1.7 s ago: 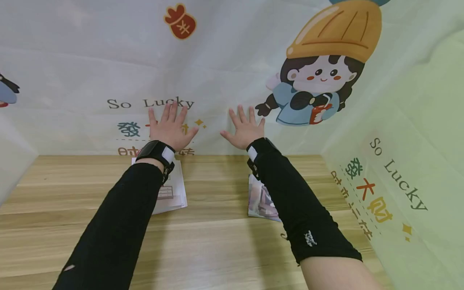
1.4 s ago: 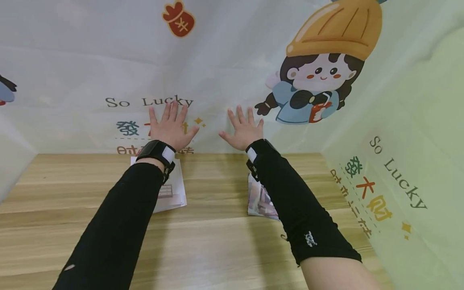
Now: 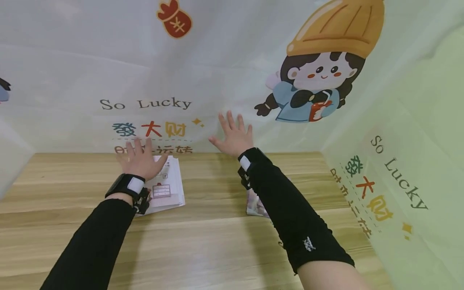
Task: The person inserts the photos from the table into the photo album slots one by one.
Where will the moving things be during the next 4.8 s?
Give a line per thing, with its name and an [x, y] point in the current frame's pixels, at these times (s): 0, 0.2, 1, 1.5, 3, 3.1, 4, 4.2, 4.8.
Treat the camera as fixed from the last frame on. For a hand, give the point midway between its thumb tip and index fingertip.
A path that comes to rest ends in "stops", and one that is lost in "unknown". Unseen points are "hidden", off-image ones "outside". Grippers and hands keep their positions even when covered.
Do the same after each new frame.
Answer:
white photo album: [161, 185] [158, 183] [157, 181] [183, 182] [204, 183] [204, 182] [194, 184] [188, 183] [184, 183]
left hand: [158, 147] [142, 165] [142, 177] [170, 178] [194, 179] [194, 179] [184, 152] [172, 157] [149, 170]
right hand: [211, 127] [210, 136] [204, 167] [206, 177] [218, 169] [217, 169] [181, 150] [173, 166] [203, 183]

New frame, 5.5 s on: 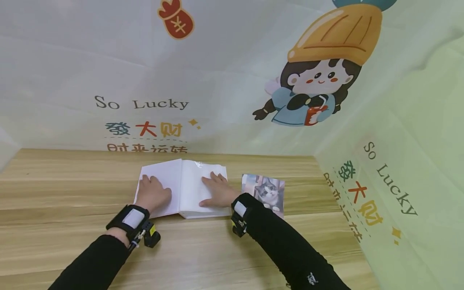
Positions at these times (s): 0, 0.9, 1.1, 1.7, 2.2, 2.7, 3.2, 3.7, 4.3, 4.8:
white photo album: [181, 188] [174, 197] stops
mauve photo of gray and white cat: [265, 193] [266, 198] [265, 198] [265, 195] [250, 165] [217, 142] [210, 146] [214, 146] [220, 149] [218, 147]
left hand: [160, 182] [192, 175] [191, 175] [190, 175] [190, 180] [191, 185] [190, 186] unknown
right hand: [198, 187] [261, 178] [266, 185] [267, 178] [254, 153] [231, 135] [225, 141] [229, 142] [234, 145] [233, 143]

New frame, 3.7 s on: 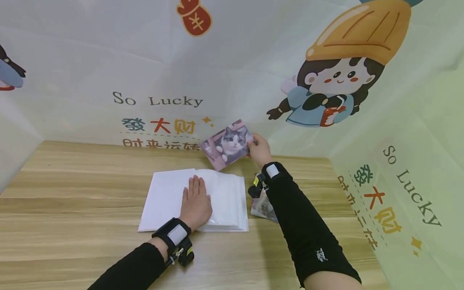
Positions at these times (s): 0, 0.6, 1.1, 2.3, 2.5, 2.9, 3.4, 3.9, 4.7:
mauve photo of gray and white cat: [227, 145] [233, 148] [231, 146] [219, 147] [222, 147] [221, 151] [219, 149] [221, 157] [217, 160]
right hand: [241, 141] [246, 144] [245, 142] [234, 143] [237, 144] [235, 147] [221, 155] [229, 157] [224, 158]

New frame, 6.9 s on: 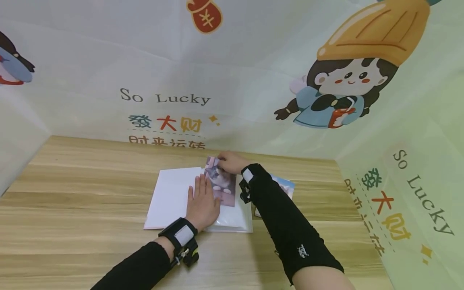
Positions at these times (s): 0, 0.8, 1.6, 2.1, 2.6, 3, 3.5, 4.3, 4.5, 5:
mauve photo of gray and white cat: [220, 182] [221, 196] [221, 196] [221, 196] [220, 191] [208, 186] hidden hidden hidden hidden
left hand: [209, 184] [210, 184] [209, 184] [209, 183] [208, 182] [205, 165] [186, 169] [166, 178] [180, 180] [181, 183]
right hand: [214, 159] [213, 172] [226, 172] [229, 189] [222, 184] [210, 175] [192, 176] [187, 198] [188, 198] [248, 175]

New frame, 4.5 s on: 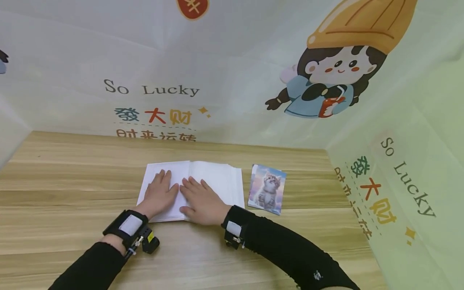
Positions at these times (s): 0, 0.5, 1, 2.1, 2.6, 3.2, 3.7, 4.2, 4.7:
pastel blue and pink kitten photo: [267, 190] [267, 190] [267, 189] [258, 158] [195, 128] [176, 133] [172, 132] stops
left hand: [171, 175] [173, 177] [173, 176] [165, 174] [164, 173] [167, 175] [168, 177] [167, 173] [161, 169]
right hand: [180, 193] [241, 167] [262, 172] [251, 138] [207, 120] [199, 120] [199, 121] stops

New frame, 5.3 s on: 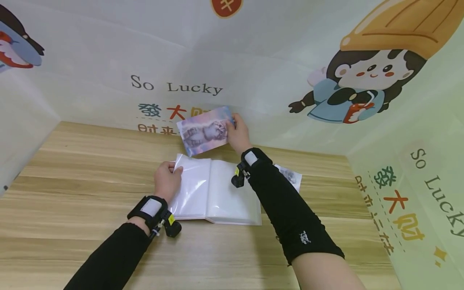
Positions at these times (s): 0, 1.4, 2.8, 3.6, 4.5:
pastel blue and pink kitten photo: [206, 130] [199, 145] [201, 145] [200, 144] [196, 153]
left hand: [178, 165] [178, 166] [181, 158] stops
right hand: [222, 122] [217, 132] [217, 135] [210, 140] [207, 144]

